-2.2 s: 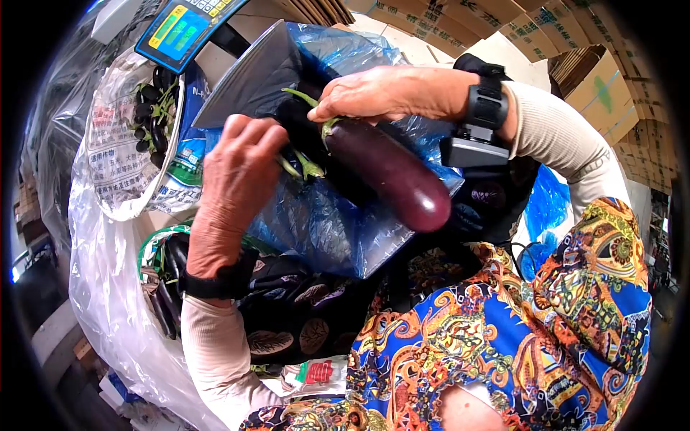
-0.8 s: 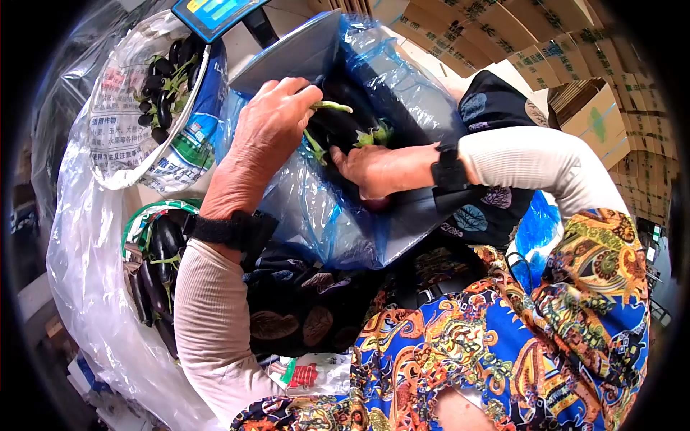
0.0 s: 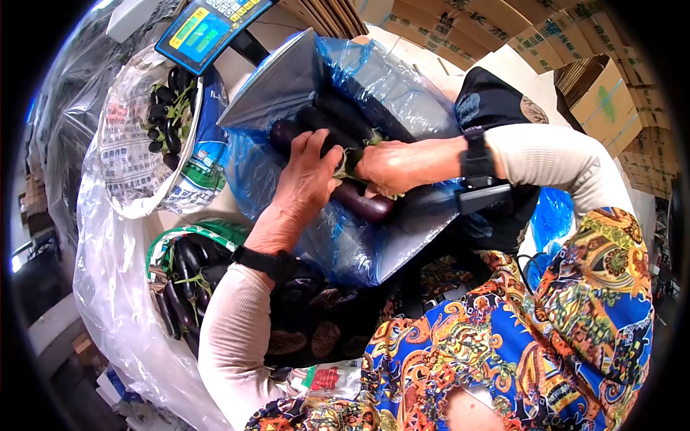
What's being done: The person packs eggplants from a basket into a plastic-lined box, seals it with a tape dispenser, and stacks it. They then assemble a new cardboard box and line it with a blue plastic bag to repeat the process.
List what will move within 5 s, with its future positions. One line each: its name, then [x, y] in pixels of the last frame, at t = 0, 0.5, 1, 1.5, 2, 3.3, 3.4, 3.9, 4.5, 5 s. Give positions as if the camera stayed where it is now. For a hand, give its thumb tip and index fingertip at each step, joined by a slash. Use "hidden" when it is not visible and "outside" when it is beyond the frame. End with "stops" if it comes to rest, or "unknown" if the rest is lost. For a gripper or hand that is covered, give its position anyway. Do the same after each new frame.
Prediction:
dark long-stemmed eggplant: [302, 145] [303, 148] [309, 151] [306, 147] [290, 117] stops
dark long-stemmed eggplant: [329, 127] [330, 130] [332, 130] [331, 131] [319, 106] stops
blue plastic liner bag: [345, 178] [345, 178] [345, 178] [345, 178] [337, 164] [326, 138] [325, 136] [315, 127] [325, 136] [319, 134]
cardboard box: [345, 164] [345, 164] [345, 164] [345, 164] [337, 164] [324, 138] stops
left hand: [330, 177]/[341, 146] [337, 184]/[345, 152] [348, 190]/[355, 158] [339, 177]/[343, 148] [260, 153]/[215, 142] [199, 145]/[200, 143] [201, 142]/[202, 140] [239, 119]/[238, 107] [206, 104]/[194, 90] [202, 97]/[203, 89]
right hand: [374, 196]/[375, 182] [373, 187]/[373, 182] [381, 191]/[382, 183] [374, 186]/[373, 178] [384, 80]/[394, 44] [370, 40]/[366, 41] [366, 70]/[364, 68] [370, 144]/[373, 134] [322, 9]/outside [328, 2]/[323, 2]

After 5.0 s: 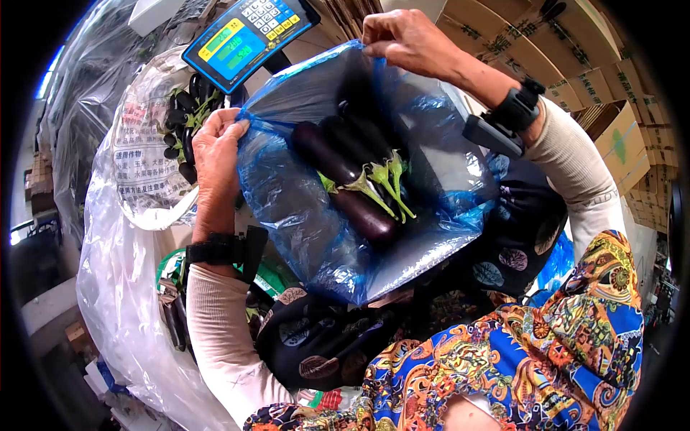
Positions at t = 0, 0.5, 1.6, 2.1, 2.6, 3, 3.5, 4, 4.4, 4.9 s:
dark long-stemmed eggplant: [326, 154] [326, 154] [318, 167] [323, 163] [326, 164] [331, 164] [331, 164] hidden hidden hidden
blue plastic liner bag: [358, 176] [368, 192] [353, 197] [358, 191] [361, 193] [366, 202] [361, 195] [366, 197] [387, 205] [376, 207]
left hand: [245, 123]/[245, 114] [241, 171]/[245, 160] [323, 189]/[331, 170] [327, 187]/[335, 163] [325, 185]/[335, 165] [286, 168]/[272, 141] [324, 217]/[326, 213] [307, 214]/[287, 187] [349, 231]/[329, 201] [345, 284]/[346, 281]
right hand: [379, 50]/[373, 48] [402, 160]/[399, 154] [349, 213]/[361, 211] [371, 204]/[384, 206] [367, 206]/[382, 205] [390, 140]/[387, 113] [409, 199]/[406, 195] [448, 184]/[452, 163] [470, 179]/[459, 178] [458, 215]/[467, 219]

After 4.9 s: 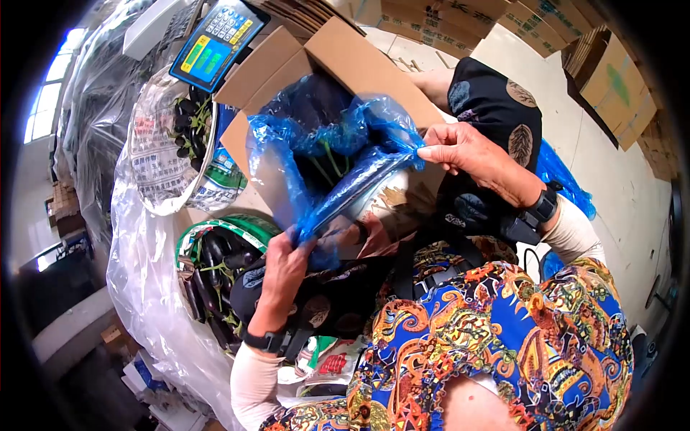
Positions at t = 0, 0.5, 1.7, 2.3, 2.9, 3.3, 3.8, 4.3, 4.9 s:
blue plastic liner bag: [332, 156] [315, 140] [316, 121] [305, 110] [325, 128] [319, 125] [327, 132] [332, 137] [284, 126]
left hand: [315, 238]/[318, 236] [289, 154]/[296, 127] [369, 160]/[372, 152] [387, 166]/[390, 163] [306, 112]/[310, 100] [351, 143]/[351, 140] [327, 151]/[332, 137] [303, 126]/[298, 103] [325, 132]/[308, 96]
right hand: [420, 152]/[436, 157] [365, 127]/[347, 98] [321, 105]/[316, 107] [317, 153]/[309, 150] [362, 147]/[365, 143] [345, 115]/[345, 110] [344, 131]/[334, 128] [365, 144]/[358, 133] [372, 180]/[365, 156]

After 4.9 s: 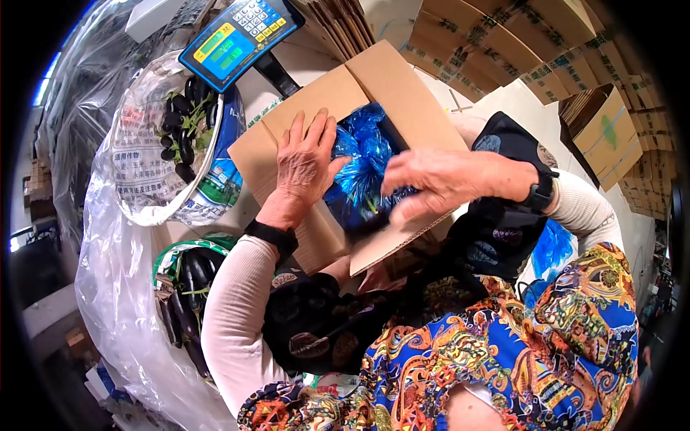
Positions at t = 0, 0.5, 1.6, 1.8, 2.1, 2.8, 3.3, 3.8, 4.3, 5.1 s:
cardboard box: [347, 162] [347, 158] [340, 165] [335, 168] [332, 169] [345, 162] [338, 159] [333, 163] [336, 170] [351, 186]
yellow tape dispenser: hidden hidden hidden hidden hidden hidden [459, 130] [463, 134] [470, 145] [339, 105]
left hand: [343, 158]/[334, 119] [351, 168]/[333, 122] [356, 192]/[338, 124] [342, 178]/[324, 124] [247, 154]/[243, 144] [336, 154]/[310, 118] [320, 130]/[313, 103] [296, 110]/[285, 82] [289, 111]/[282, 80] [317, 110]/[301, 89]
right hand: [402, 217]/[394, 191] [384, 190]/[387, 177] [388, 142]/[394, 128] [364, 158]/[366, 110] [359, 152]/[365, 98] [360, 145]/[365, 100] [438, 79]/[427, 62] [483, 135]/[483, 121] [484, 147]/[492, 138] [364, 144]/[345, 88]

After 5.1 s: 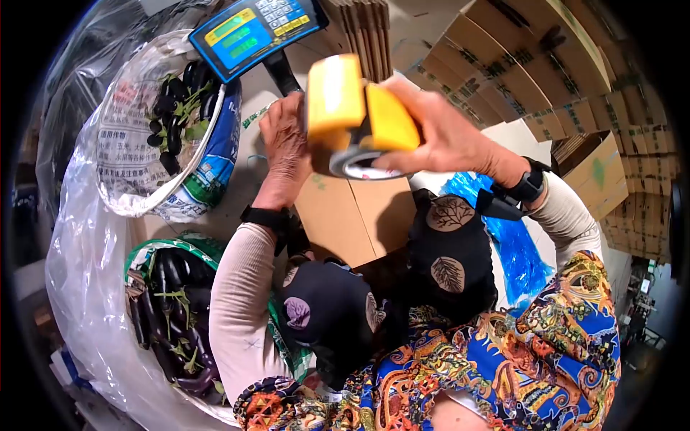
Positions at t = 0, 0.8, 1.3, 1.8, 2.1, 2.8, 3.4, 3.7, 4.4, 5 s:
cardboard box: [345, 199] [347, 184] [347, 184] [347, 184] [347, 184] [347, 184] [345, 190] [348, 187] [340, 184] [332, 188]
yellow tape dispenser: [358, 119] [336, 155] [317, 162] [342, 159] [346, 162] [341, 176] [329, 173] [330, 173] [401, 169] [422, 169]
left hand: [326, 120]/[314, 95] [267, 158]/[291, 157] [258, 164]/[267, 170] [240, 193]/[247, 198] [272, 186]/[271, 187] [301, 114]/[280, 88] [325, 113]/[312, 93] [324, 112]/[310, 91] [325, 118]/[313, 101] [275, 144]/[273, 131]
right hand: [384, 162]/[372, 104] [354, 186]/[339, 136] [343, 187]/[323, 138] [360, 184]/[349, 140] [365, 184]/[351, 143] [372, 179]/[361, 143] [366, 175]/[353, 138] [367, 170]/[349, 134] [431, 177]/[423, 148] [436, 179]/[434, 156]

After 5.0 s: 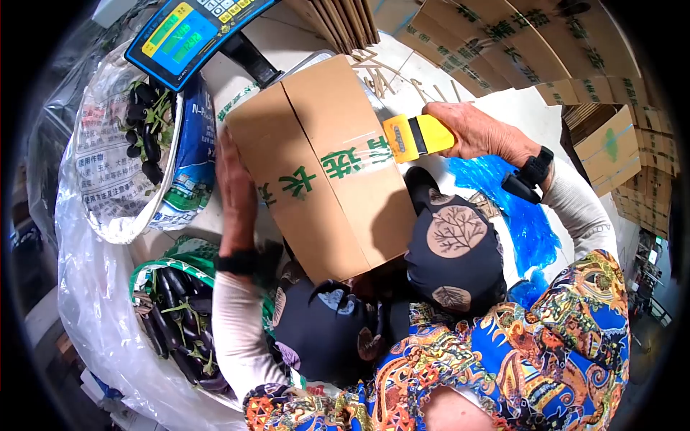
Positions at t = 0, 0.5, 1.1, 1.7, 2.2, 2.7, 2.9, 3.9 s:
cardboard box: [321, 170] [322, 168] [328, 168] [321, 177] [322, 179] [342, 160] [324, 165] [302, 159]
yellow tape dispenser: [418, 137] [427, 137] [481, 146] [438, 139] [412, 147] [373, 148] [296, 155] [405, 137]
left hand: [248, 138]/[245, 122] [255, 132]/[248, 112] [310, 84]/[296, 83] [297, 92]/[293, 83] [289, 197]/[286, 182] [260, 157]/[281, 154] [241, 152]/[252, 137] [232, 152]/[246, 146]
right hand: [435, 150]/[432, 124] [445, 153]/[443, 127] [504, 164]/[496, 122] [459, 151]/[450, 124] [425, 161]/[425, 136] [412, 155]/[408, 125] [344, 148]/[333, 124] [427, 155]/[429, 124]

